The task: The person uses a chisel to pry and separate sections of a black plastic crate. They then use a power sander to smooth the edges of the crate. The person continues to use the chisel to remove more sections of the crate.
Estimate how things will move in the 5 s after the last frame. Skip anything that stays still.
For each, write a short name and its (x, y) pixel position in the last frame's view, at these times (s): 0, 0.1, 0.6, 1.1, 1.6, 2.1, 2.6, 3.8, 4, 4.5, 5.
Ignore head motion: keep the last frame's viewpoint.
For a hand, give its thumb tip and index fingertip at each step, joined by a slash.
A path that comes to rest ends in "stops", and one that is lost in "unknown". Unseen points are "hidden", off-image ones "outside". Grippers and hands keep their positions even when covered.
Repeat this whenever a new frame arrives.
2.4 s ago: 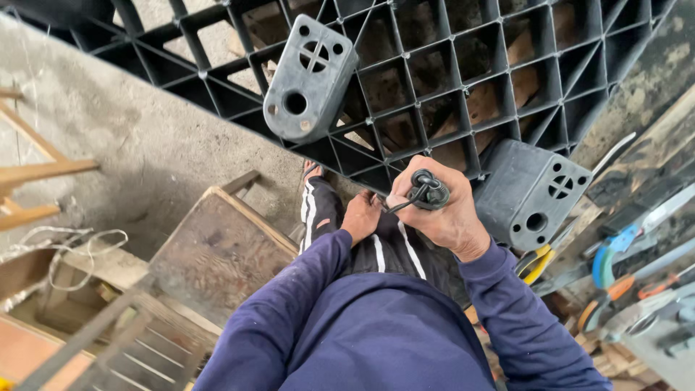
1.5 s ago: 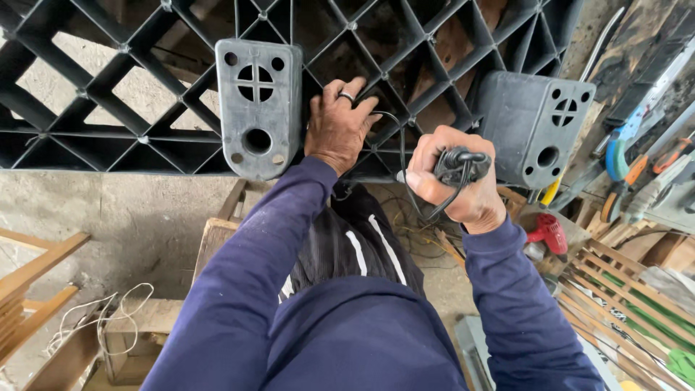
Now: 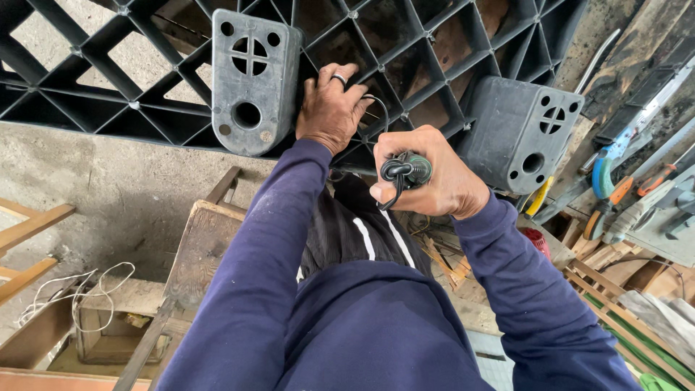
soldering iron with green and black handle: (405, 171) (404, 170) (440, 141) (443, 142) (428, 141) (417, 169) (433, 300) (479, 296) (465, 297) (447, 300) (446, 284)
left hand: (371, 103)/(364, 90) (370, 102)/(363, 91) (366, 99)/(358, 89) (366, 99)/(359, 90) (366, 98)/(358, 88) (348, 148)/(344, 136) (332, 258)/(349, 263) (463, 356)/(469, 317) (414, 228)/(419, 208) (409, 206)/(400, 191) (405, 203)/(393, 193)
right hand: (373, 193)/(392, 180) (373, 193)/(391, 180) (419, 145)/(435, 145) (418, 147)/(437, 146) (388, 163)/(406, 156) (379, 183)/(394, 181) (399, 319)/(419, 314) (468, 326)/(462, 290) (455, 320)/(455, 299) (442, 321)/(450, 297) (446, 310)/(456, 280)

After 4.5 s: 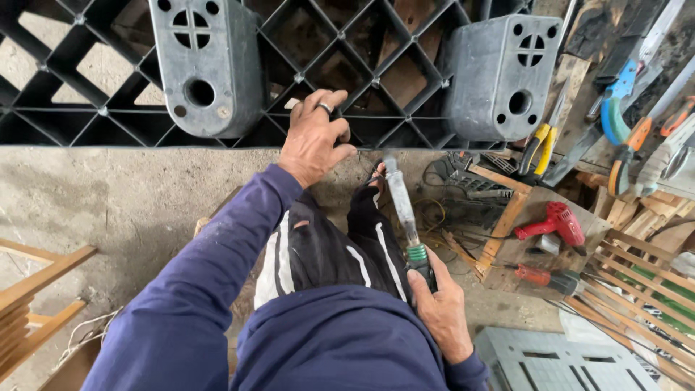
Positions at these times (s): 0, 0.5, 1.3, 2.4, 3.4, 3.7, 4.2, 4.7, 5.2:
soldering iron with green and black handle: (415, 248) (408, 230) (413, 224) (339, 220) (350, 214) (351, 215) (382, 228) stops
left hand: (354, 153)/(340, 140) (352, 152)/(336, 143) (332, 128)/(339, 97) (312, 103)/(334, 88) (319, 130)/(315, 85) (328, 139)/(311, 78) (326, 143)/(313, 79) (328, 144)/(320, 82) (325, 144)/(320, 83)
right hand: (410, 269)/(420, 245) (408, 256)/(420, 226) (413, 247)/(426, 216) (332, 249)/(352, 214) (338, 238)/(365, 211) (340, 239)/(366, 212) (365, 257)/(387, 225) (398, 250)/(367, 240) (403, 249)/(372, 244)

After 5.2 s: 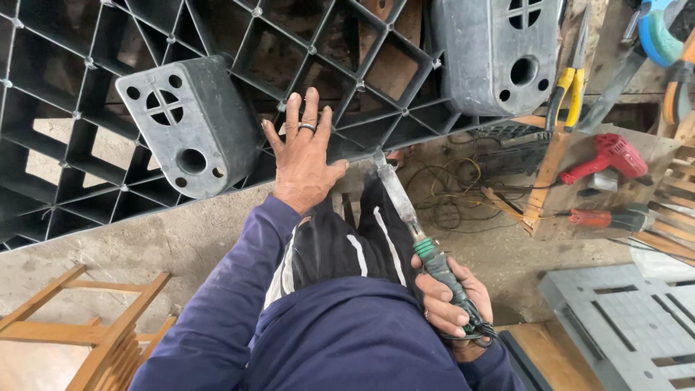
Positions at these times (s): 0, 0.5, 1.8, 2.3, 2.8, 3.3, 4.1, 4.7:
soldering iron with green and black handle: (422, 243) (453, 225) (386, 235) (365, 219) (357, 206) (356, 201) (364, 207) (368, 227)
left hand: (347, 167)/(327, 109) (348, 166)/(329, 108) (345, 145)/(342, 141) (339, 140)/(343, 137) stops
right hand: (451, 258)/(418, 261) (462, 262)/(458, 229) (386, 256)/(370, 253) (369, 235)/(342, 237) (360, 220)/(332, 224) (363, 213)/(335, 219) (374, 220)/(344, 225) (367, 252)/(351, 247)

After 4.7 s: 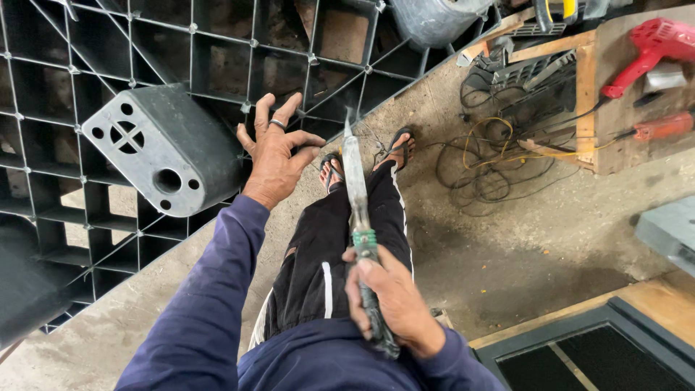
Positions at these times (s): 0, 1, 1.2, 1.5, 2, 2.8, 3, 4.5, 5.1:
soldering iron with green and black handle: (363, 235) (403, 231) (383, 236) (377, 233) (407, 216) (398, 186) (398, 187) (502, 147) (297, 157)
left hand: (320, 154)/(322, 150) (321, 178)/(321, 169) (311, 181)/(314, 173) (289, 187)/(294, 181) (276, 177)/(289, 181) (287, 178)/(292, 181) (287, 178)/(294, 183) (376, 182)/(382, 172) (324, 224)/(338, 192)
right hand: (365, 262)/(352, 260) (401, 263)/(408, 228) (384, 266)/(390, 229) (380, 263)/(387, 228) (433, 247)/(415, 203) (438, 218)/(400, 178) (438, 217)/(398, 180) (538, 200)/(517, 158) (326, 217)/(312, 160)

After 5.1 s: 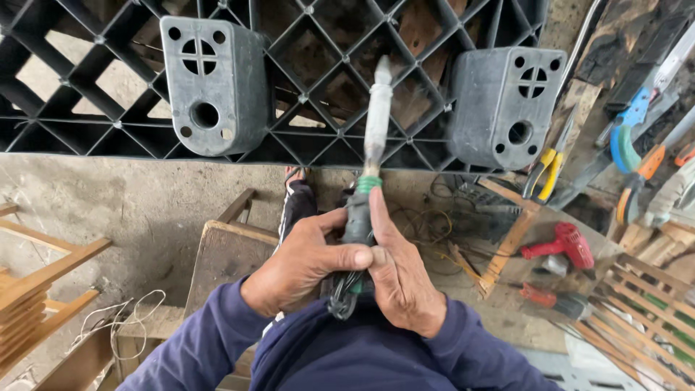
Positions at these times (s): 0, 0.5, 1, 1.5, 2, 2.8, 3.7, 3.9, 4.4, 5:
soldering iron with green and black handle: (368, 182) (291, 164) (333, 122) (368, 95) (379, 77) (364, 85) (336, 104) (338, 112) (361, 90) (365, 81)
left hand: (364, 253)/(374, 225) (255, 207)/(233, 172) (304, 137)/(277, 112) (348, 102)/(332, 79) (350, 76)/(328, 53) (335, 89)/(295, 58) (281, 125)/(291, 127) (297, 125)/(282, 124) (343, 97)/(305, 92) (350, 86)/(315, 72)
right hand: (376, 251)/(377, 191) (444, 196)/(443, 171) (443, 200)/(445, 182) (426, 202)/(430, 185) (425, 202)/(429, 185) (384, 182)/(378, 185) (375, 148)/(364, 161) (376, 157)/(364, 165) (375, 188)/(363, 189) (386, 172)/(373, 172)

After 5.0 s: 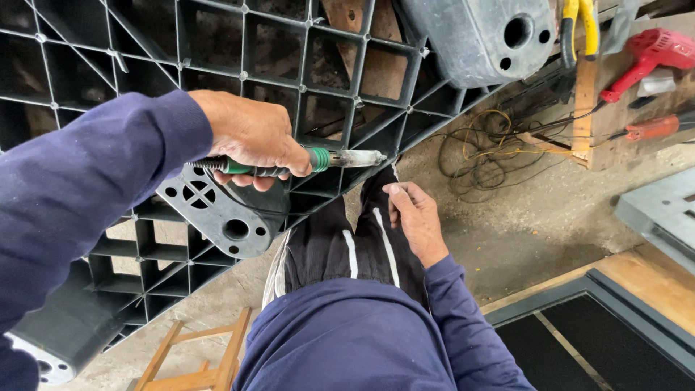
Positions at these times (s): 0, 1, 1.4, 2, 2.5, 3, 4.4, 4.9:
soldering iron with green and black handle: (319, 159) (322, 148) (329, 145) (337, 145) (308, 147) (298, 148) (562, 168) outside
left hand: (310, 171)/(275, 182) (320, 159)/(287, 178) (325, 156)/(305, 177) (332, 155)/(315, 178) (292, 162)/(257, 183) (278, 164)/(240, 178) (566, 301)/(523, 168) outside
right hand: (395, 189)/(384, 192) (491, 64)/(544, 27) (454, 58)/(502, 15) (448, 62)/(498, 17) (447, 61)/(504, 11) (448, 57)/(507, 5) (492, 236)/(507, 186) outside

